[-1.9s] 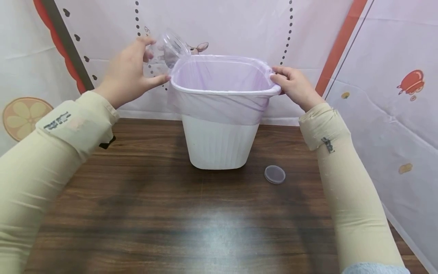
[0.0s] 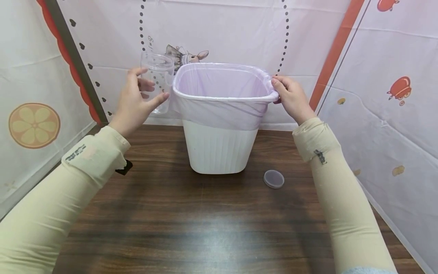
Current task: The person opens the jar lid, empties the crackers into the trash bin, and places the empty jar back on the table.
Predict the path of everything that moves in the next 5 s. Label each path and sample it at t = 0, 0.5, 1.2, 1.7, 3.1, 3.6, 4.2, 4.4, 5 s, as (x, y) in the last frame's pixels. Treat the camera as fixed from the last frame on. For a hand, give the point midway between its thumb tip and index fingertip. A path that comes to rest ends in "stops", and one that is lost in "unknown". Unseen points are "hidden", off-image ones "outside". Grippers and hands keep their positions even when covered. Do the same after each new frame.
clear plastic jar: (157, 83) (157, 87) (157, 99) (163, 113) (170, 130) (170, 134) (200, 157) (203, 159) (209, 166)
left hand: (154, 79) (155, 84) (156, 97) (159, 110) (168, 130) (169, 131) (197, 158) (200, 161) (207, 168)
right hand: (270, 78) (271, 78) (278, 88) (278, 100) (275, 120) (274, 124) (269, 128) stops

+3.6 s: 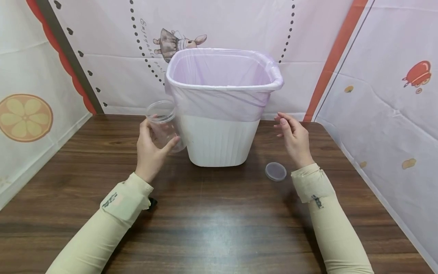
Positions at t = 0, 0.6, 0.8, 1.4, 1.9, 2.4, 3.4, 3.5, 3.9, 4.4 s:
clear plastic jar: (166, 127) (197, 153) (201, 155) (207, 161) (214, 173) (214, 175) stops
left hand: (165, 125) (194, 154) (197, 156) (206, 164) (210, 172) (210, 176) stops
right hand: (277, 116) (271, 120) (272, 121) (271, 122) (264, 136) (254, 152) (249, 165) stops

